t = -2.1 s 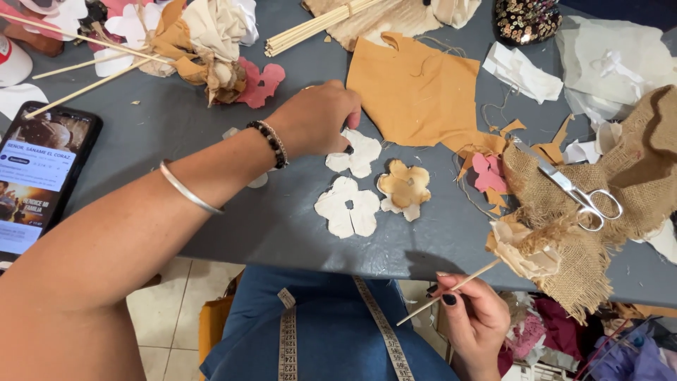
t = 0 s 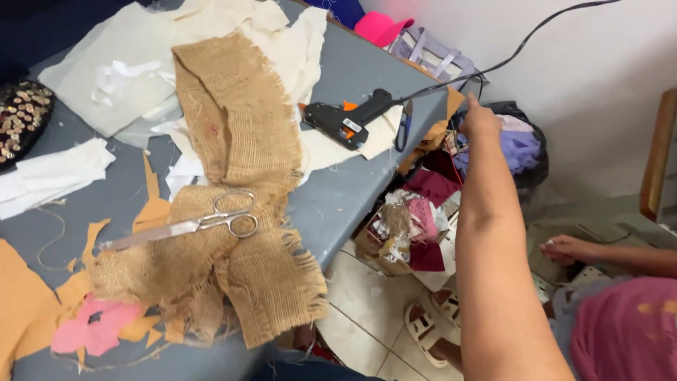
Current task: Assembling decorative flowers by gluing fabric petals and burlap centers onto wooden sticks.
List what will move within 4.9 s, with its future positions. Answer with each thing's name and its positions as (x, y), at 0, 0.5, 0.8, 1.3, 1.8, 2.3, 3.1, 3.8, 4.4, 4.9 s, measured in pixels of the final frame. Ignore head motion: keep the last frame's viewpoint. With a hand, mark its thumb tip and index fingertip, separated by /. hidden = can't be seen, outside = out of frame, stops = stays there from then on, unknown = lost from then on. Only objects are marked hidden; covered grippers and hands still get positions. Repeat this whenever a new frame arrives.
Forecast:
right hand: (464, 128)/(472, 94) (431, 121)/(433, 119) (384, 231)/(376, 246) outside outside outside outside outside outside outside

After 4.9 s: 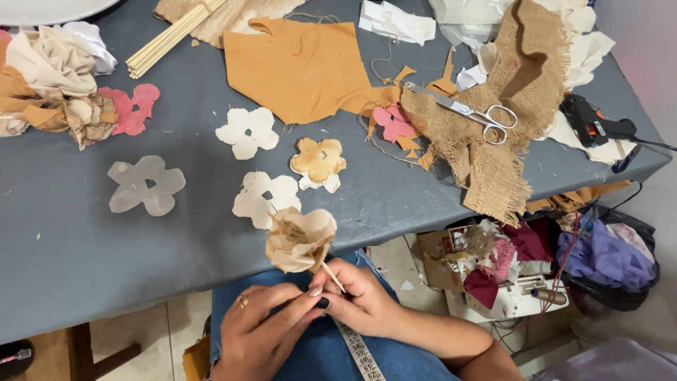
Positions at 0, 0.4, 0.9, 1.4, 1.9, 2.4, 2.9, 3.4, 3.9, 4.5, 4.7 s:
fabric and burlap flower on wooden stick: (304, 243) (296, 233) (289, 234) (285, 240) (289, 235) (279, 244) (228, 298) (228, 304) (231, 303) (239, 299) (239, 298)
left hand: (317, 307)/(315, 291) (315, 309)/(325, 295) (312, 307)/(317, 303) (309, 308)/(315, 297) (314, 309)/(321, 301) (301, 298)/(305, 292) (278, 308)/(275, 302) (266, 312)/(261, 308) (270, 314)/(267, 310) (279, 312)/(277, 304) (281, 312)/(276, 303)
right hand: (321, 296)/(315, 287) (320, 299)/(315, 283) (320, 301)/(311, 283) (315, 305)/(308, 282) (321, 299)/(310, 277) (317, 299)/(315, 285) (370, 235)/(365, 226) (422, 97)/(430, 99) outside outside outside

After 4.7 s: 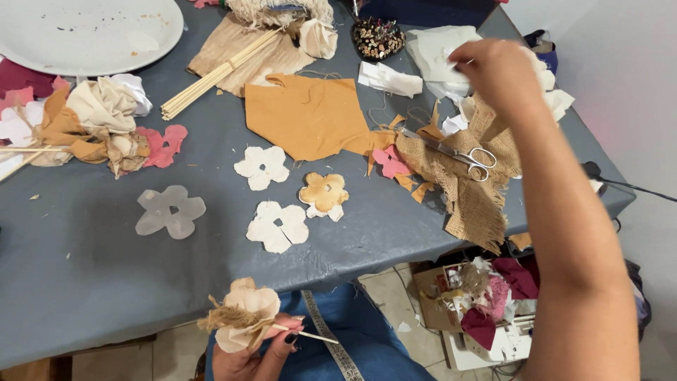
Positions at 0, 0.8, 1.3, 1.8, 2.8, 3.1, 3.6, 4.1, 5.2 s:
fabric and burlap flower on wooden stick: (249, 320) (244, 320) (296, 293) (334, 329) (330, 335) (327, 335) (334, 337) (328, 317) (324, 319)
left hand: (288, 335)/(284, 325) (281, 334)/(278, 327) (287, 322)/(289, 339) (308, 337)/(314, 329) (305, 340)/(316, 330) (305, 340)/(313, 331) (303, 342)/(314, 337) (305, 334)/(307, 330) (304, 333)/(301, 331)
right hand: (461, 65)/(451, 60) (411, 93)/(400, 81) (323, 339)/(320, 303) (327, 359)/(329, 317) (316, 356)/(323, 325) (314, 354)/(318, 323) (327, 362)/(319, 306) (358, 360)/(362, 293) (320, 337)/(313, 302)

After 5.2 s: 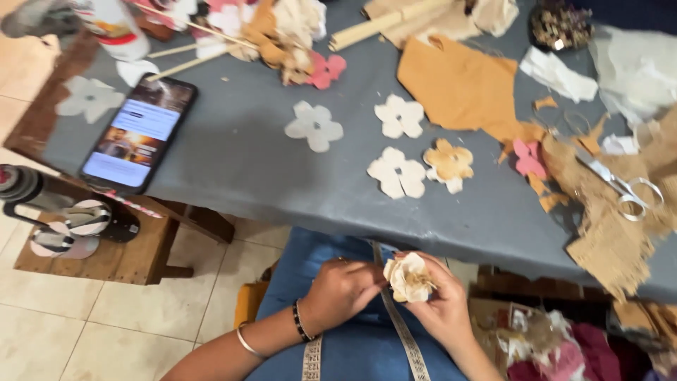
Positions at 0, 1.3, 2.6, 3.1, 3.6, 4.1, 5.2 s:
fabric and burlap flower on wooden stick: (408, 278) (517, 237) (532, 236) outside outside outside outside
larger white fabric petal cutout: (397, 173) (398, 195) (411, 203) stops
left hand: (384, 282)/(382, 279) (393, 230)/(402, 215) (522, 264)/(539, 260) (653, 295)/(664, 288) outside outside outside
right hand: (399, 292)/(404, 259) (506, 255)/(493, 242) outside outside outside outside outside

